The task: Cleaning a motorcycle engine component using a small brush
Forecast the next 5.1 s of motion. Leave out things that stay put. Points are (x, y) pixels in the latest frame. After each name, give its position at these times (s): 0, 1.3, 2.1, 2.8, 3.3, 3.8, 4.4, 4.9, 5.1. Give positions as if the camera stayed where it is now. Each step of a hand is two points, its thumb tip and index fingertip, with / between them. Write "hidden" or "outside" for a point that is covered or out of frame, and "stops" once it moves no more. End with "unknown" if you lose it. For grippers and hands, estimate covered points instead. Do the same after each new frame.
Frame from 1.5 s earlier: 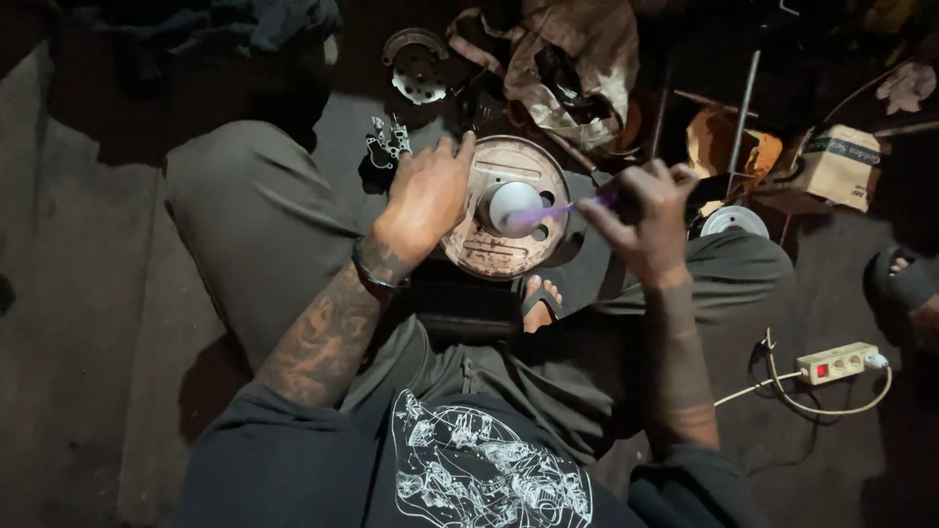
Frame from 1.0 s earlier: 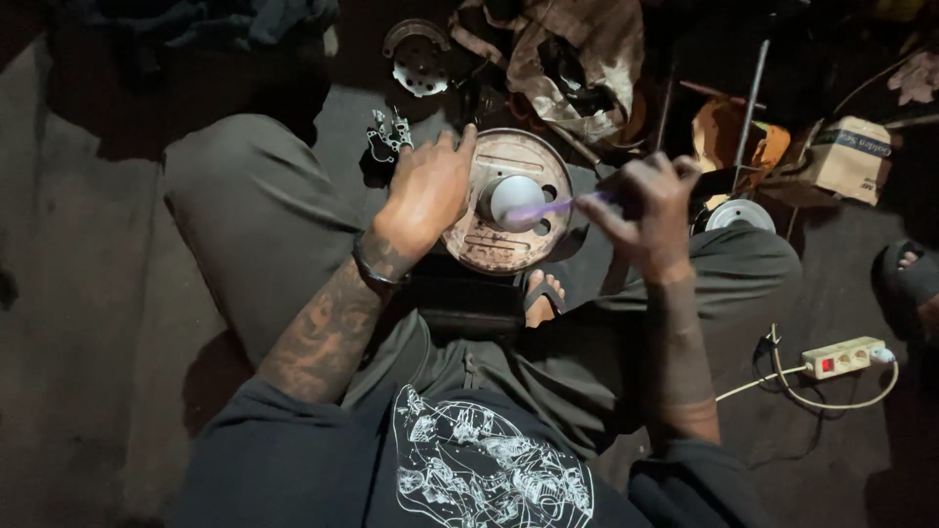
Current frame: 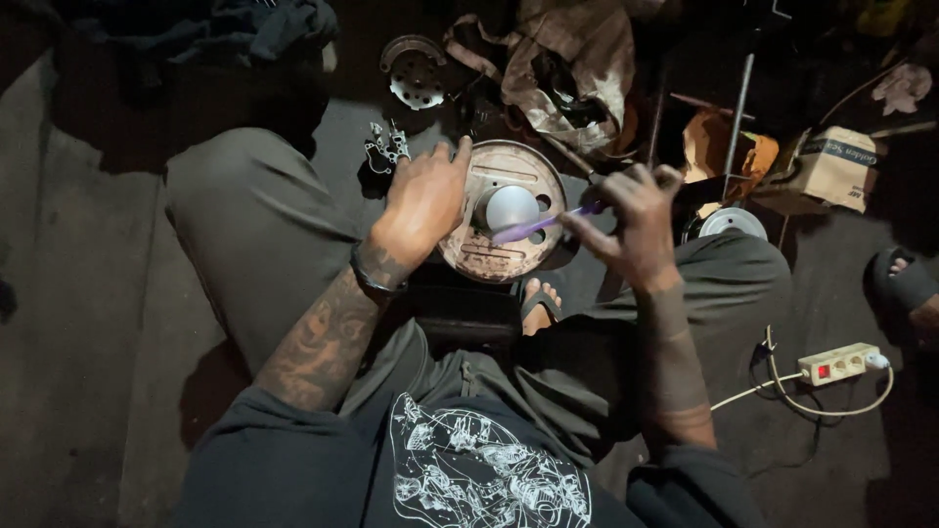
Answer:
purple toothbrush: (550, 223) (575, 201) (572, 203) (570, 193) (540, 223) (568, 195) (549, 213) (574, 194) (551, 214)
right hand: (565, 211)/(594, 200) (586, 198)/(610, 193) (583, 197)/(605, 200) (590, 188)/(611, 188) (558, 207)/(580, 208) (579, 193)/(601, 197) (564, 201)/(583, 204) (588, 187)/(609, 194) (567, 202)/(591, 207)

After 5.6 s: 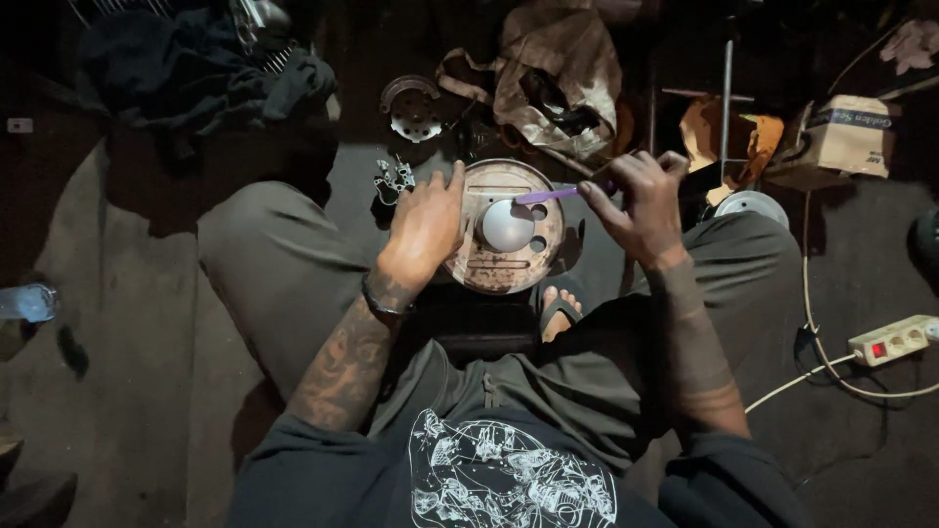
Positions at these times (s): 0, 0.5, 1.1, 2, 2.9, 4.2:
purple toothbrush: (568, 192) (548, 218) (570, 188) (547, 217) (570, 189) (551, 214)
right hand: (574, 189)/(601, 192) (557, 205)/(580, 204) (578, 185)/(600, 185) (561, 201)/(583, 204) (582, 184)/(604, 186) (561, 201)/(584, 205)

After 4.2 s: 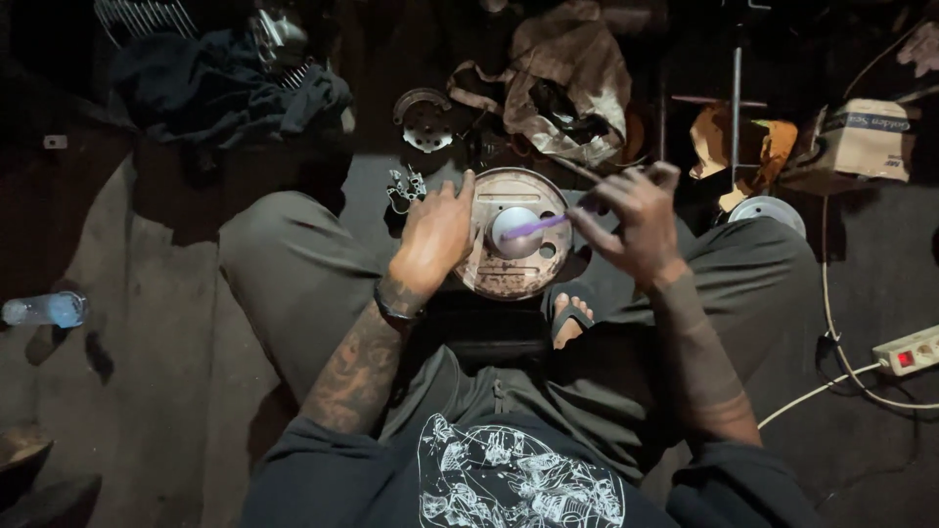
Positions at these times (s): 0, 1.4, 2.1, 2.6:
purple toothbrush: (559, 220) (558, 221) (557, 222) (577, 198)
left hand: (472, 223)/(466, 175) (465, 218)/(465, 172) (467, 220)/(465, 173) (452, 216)/(460, 165)
right hand: (569, 206)/(593, 210) (571, 209)/(596, 210) (573, 209)/(591, 211) (589, 196)/(612, 184)

